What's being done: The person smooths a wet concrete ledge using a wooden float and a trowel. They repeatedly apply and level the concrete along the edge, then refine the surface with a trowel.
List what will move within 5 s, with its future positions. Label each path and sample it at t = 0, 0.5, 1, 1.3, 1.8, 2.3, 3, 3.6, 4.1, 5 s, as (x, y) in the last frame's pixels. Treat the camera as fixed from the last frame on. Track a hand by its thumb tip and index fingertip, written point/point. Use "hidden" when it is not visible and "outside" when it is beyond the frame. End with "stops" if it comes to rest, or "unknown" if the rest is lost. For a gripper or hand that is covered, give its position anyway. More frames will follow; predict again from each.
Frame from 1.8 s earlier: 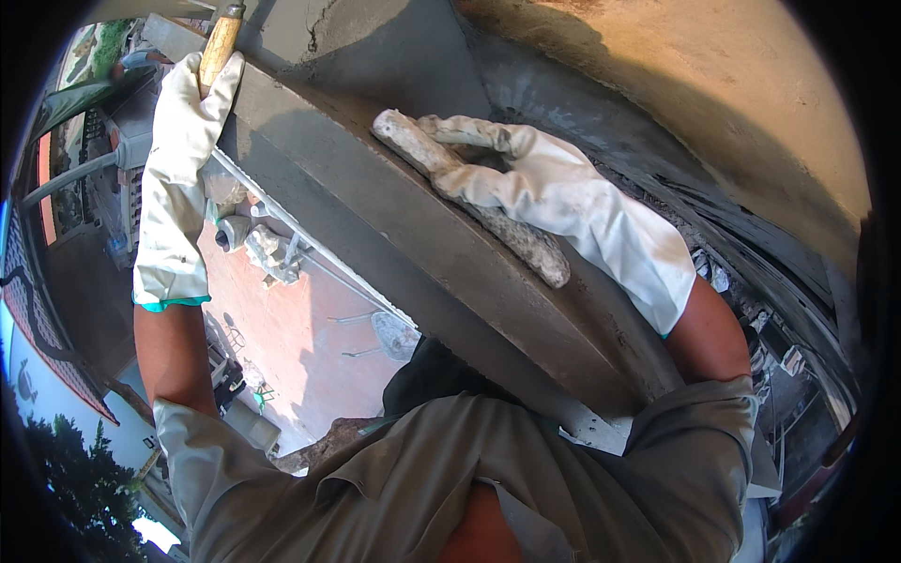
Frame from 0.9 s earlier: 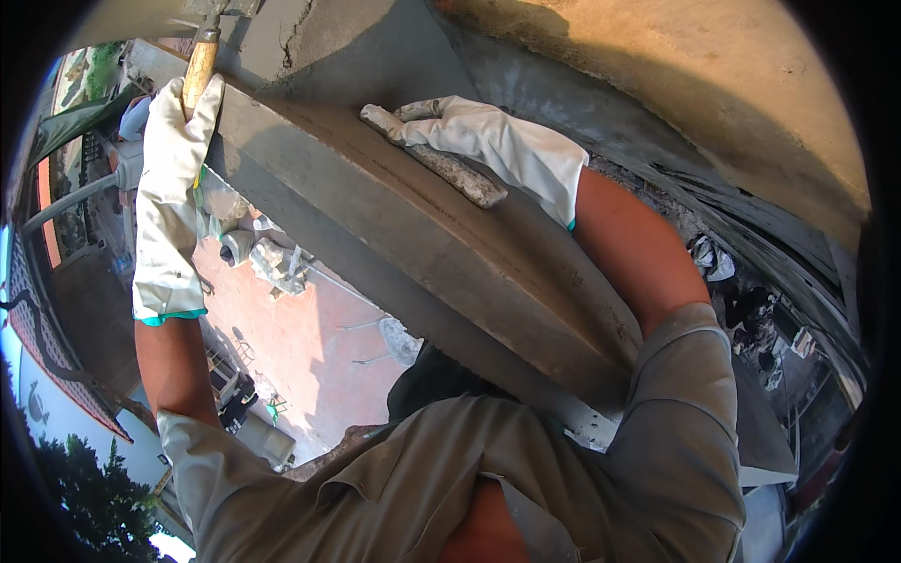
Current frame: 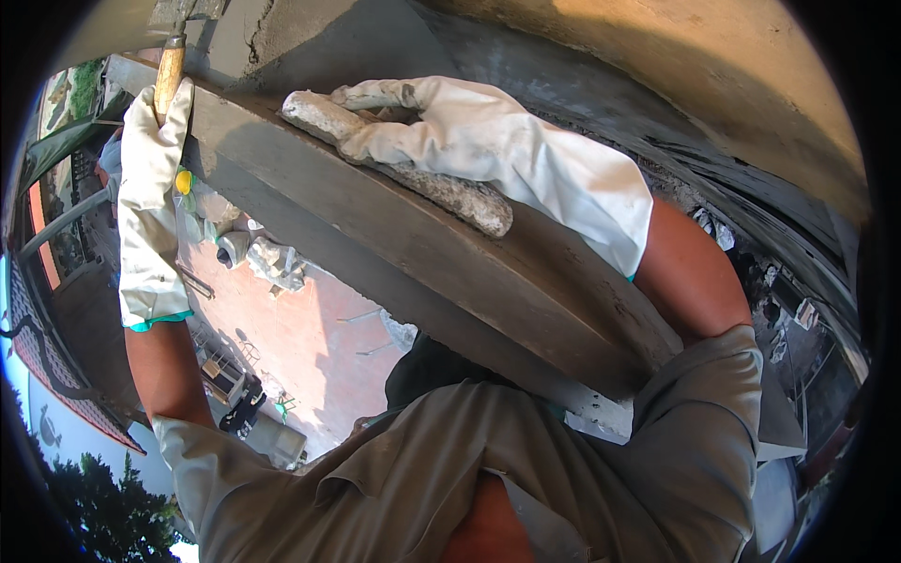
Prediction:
rectangular cement-coated float: (398, 165) (376, 159) (357, 144) (531, 244) (455, 211) (468, 217) (500, 185) (391, 140) (382, 136) (588, 264)
left hand: (186, 90)/(178, 94) (186, 84)/(175, 97) (190, 85)/(177, 92) (193, 87)/(180, 92) (184, 87)/(177, 97) (184, 85)/(177, 97) (178, 93)/(172, 99) (181, 88)/(171, 104) (179, 89)/(172, 99) (165, 96)/(166, 92)
right hand: (404, 157)/(398, 135) (408, 146)/(391, 135) (409, 127)/(376, 135) (528, 159)/(483, 174) (421, 192)/(404, 151) (406, 183)/(391, 155) (427, 149)/(417, 139) (363, 127)/(364, 108) (356, 125)/(362, 108) (568, 208)/(538, 200)

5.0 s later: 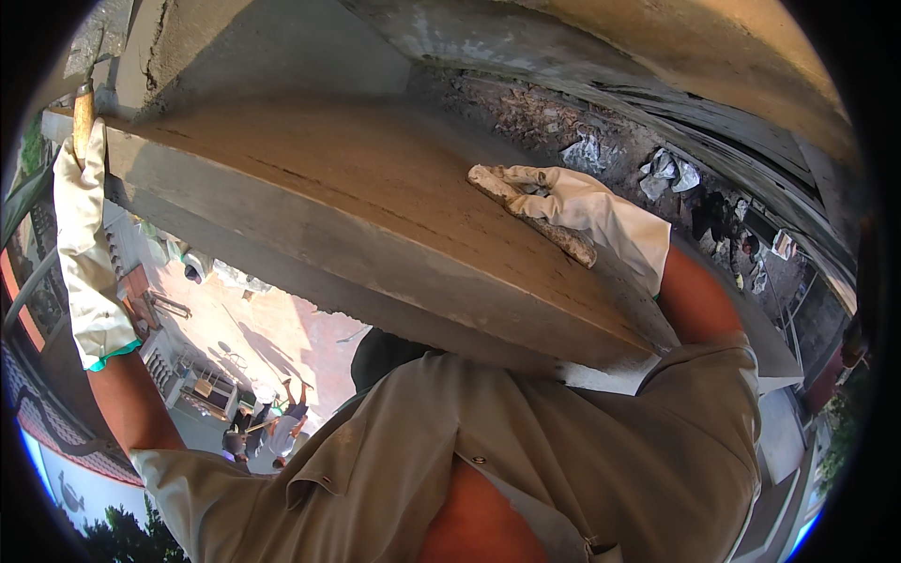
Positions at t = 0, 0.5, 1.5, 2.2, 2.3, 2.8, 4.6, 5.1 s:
rectangular cement-coated float: (532, 217) (577, 250) (418, 197) (452, 189) (349, 169) (610, 274) (499, 226) (664, 311)
right hand: (500, 162)/(468, 158) (546, 197)/(511, 195) (445, 155)/(403, 143) (438, 140)/(397, 149) (388, 122)/(351, 136) (581, 201)/(545, 203) (497, 176)/(475, 207) (618, 233)/(593, 242)

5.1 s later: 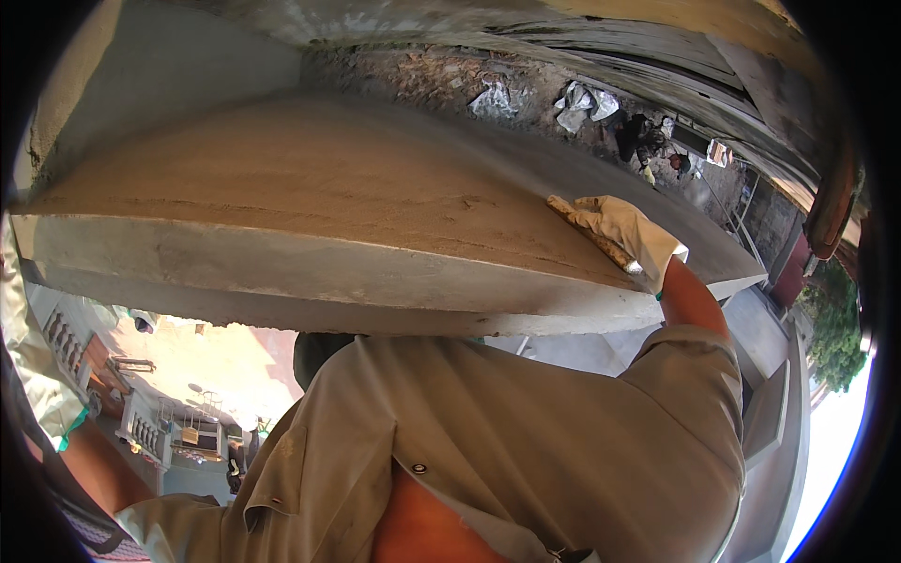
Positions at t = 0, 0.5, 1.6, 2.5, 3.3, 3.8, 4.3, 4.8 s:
rectangular cement-coated float: (594, 235) (350, 185) (191, 159) (444, 197) (615, 253) (580, 270) (696, 361) (672, 396)
right hand: (524, 165)/(497, 180) (345, 119)/(307, 154) (167, 93)/(149, 119) (440, 136)/(397, 154) (587, 198)/(558, 216) (583, 270)/(551, 218) (692, 419)/(726, 300) (700, 432)/(721, 334)

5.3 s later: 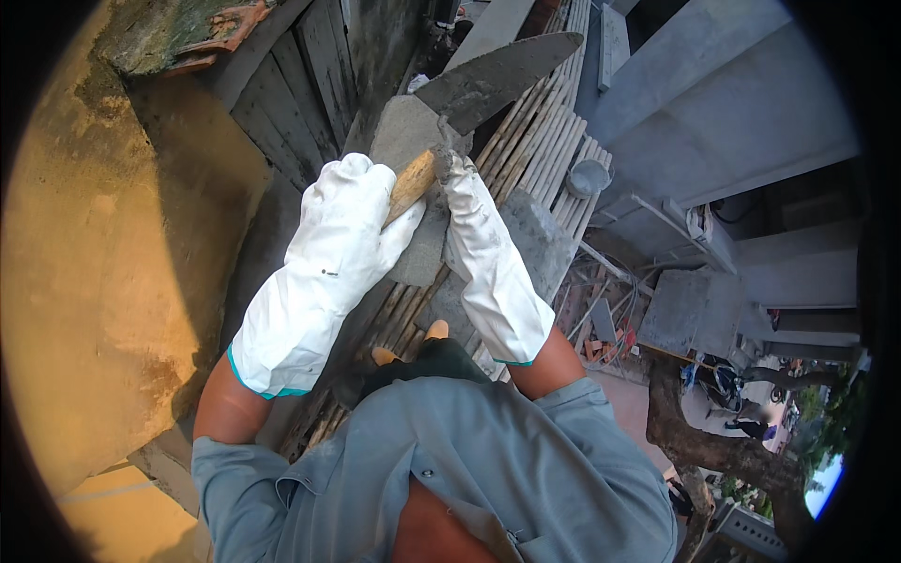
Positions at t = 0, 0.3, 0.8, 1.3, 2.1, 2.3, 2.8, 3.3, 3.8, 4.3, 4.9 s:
rectangular cement-coated float: (412, 183) (448, 122) (419, 120) (215, 222) (260, 309) (304, 252) (370, 172) (379, 168) (394, 139) (404, 121) (381, 183)
pointed trowel with wooden handle: (453, 120) (515, 106) (491, 140) (426, 150) (396, 196) (408, 194) (408, 192) (399, 189) (400, 191) (404, 198) (409, 196)
left hand: (406, 210)/(383, 194) (452, 194)/(437, 174) (392, 125)/(375, 90) (206, 230)/(208, 213) (260, 315)/(274, 286) (306, 253)/(317, 224) (372, 146)/(386, 146) (379, 145)/(386, 141) (394, 123)/(402, 115) (398, 116)/(412, 121) (375, 160)/(392, 156)
right hand: (451, 164)/(429, 153) (484, 143)/(485, 120) (480, 117)/(460, 126) (384, 149)/(385, 162) (377, 220)/(358, 196) (377, 221)/(372, 202) (365, 225)/(368, 214) (367, 216)/(356, 194) (361, 219)/(360, 202) stops

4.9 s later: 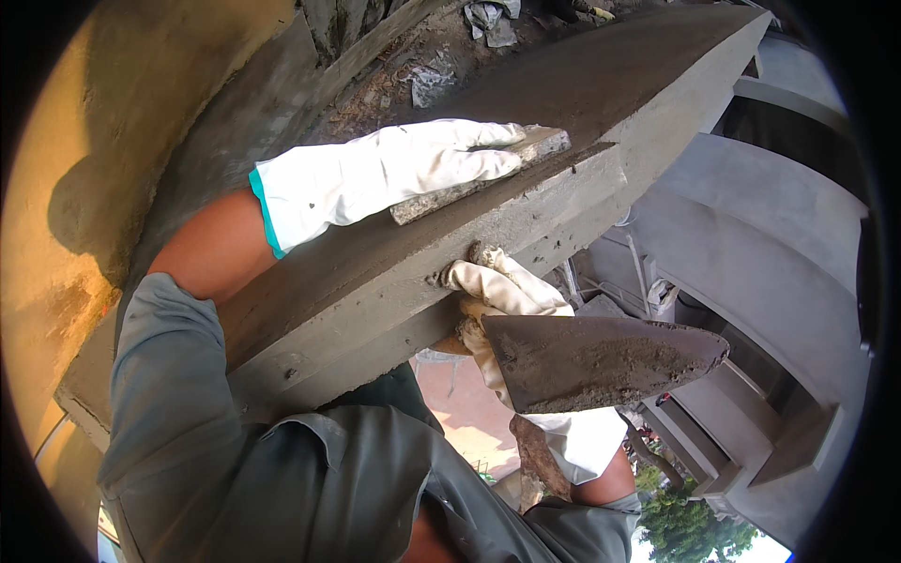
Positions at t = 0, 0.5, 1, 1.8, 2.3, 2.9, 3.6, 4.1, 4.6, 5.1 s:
rectangular cement-coated float: (481, 177) (482, 188) (453, 203) (288, 271) (220, 350) (479, 202) (364, 263) (499, 179) (196, 378) (183, 391)
pointed trowel with wooden handle: (570, 359) (573, 355) (576, 353) (564, 335) (582, 318) (592, 311) (568, 333) (572, 327) (577, 310) (576, 293)
left hand: (499, 148)/(514, 147) (503, 177)/(518, 151) (463, 195)/(487, 169) (308, 250)/(312, 235) (228, 346)/(235, 308) (519, 206)/(511, 161) (390, 253)/(419, 217) (543, 174)/(536, 146) (204, 378)/(214, 336) (187, 400)/(196, 331)
right hand: (483, 314)/(476, 264) (489, 315)/(481, 267) (493, 321)/(484, 274) (499, 319)/(506, 248) (525, 279)/(522, 240) (525, 287)/(528, 236) (491, 303)/(481, 253) (495, 293)/(480, 248) (514, 293)/(521, 238) (522, 280)/(513, 241)

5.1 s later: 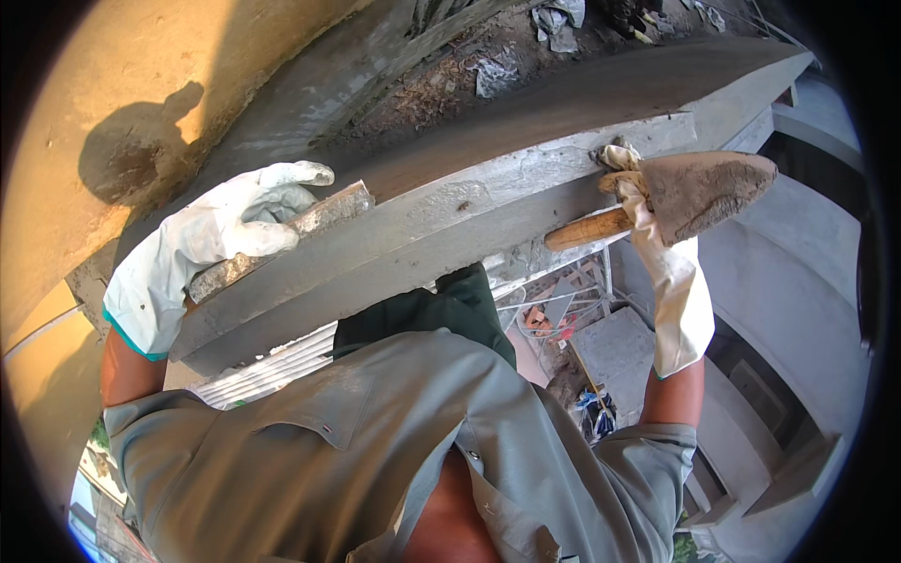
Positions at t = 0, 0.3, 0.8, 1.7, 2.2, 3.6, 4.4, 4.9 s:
rectangular cement-coated float: (282, 239) (207, 112) (585, 173) (538, 219) (512, 215) (662, 280) (625, 65) (399, 56)
pointed trowel with wooden handle: (669, 201) (656, 215) (608, 299) (513, 287) (487, 252) (643, 289) (733, 225) (687, 101)
left hand: (287, 244)/(321, 179) (238, 215)/(274, 151) (541, 156)/(547, 162) (548, 192)/(537, 218) (521, 190)/(509, 216) (676, 267)/(672, 263) (656, 35)/(636, 18) (399, 35)/(413, 25)
right hand: (630, 187)/(622, 158) (636, 197)/(621, 182) (601, 286)/(596, 295) (502, 290)/(503, 296) (474, 251)/(473, 259) (601, 317)/(627, 319) (684, 234)/(685, 240) (655, 125)/(664, 136)

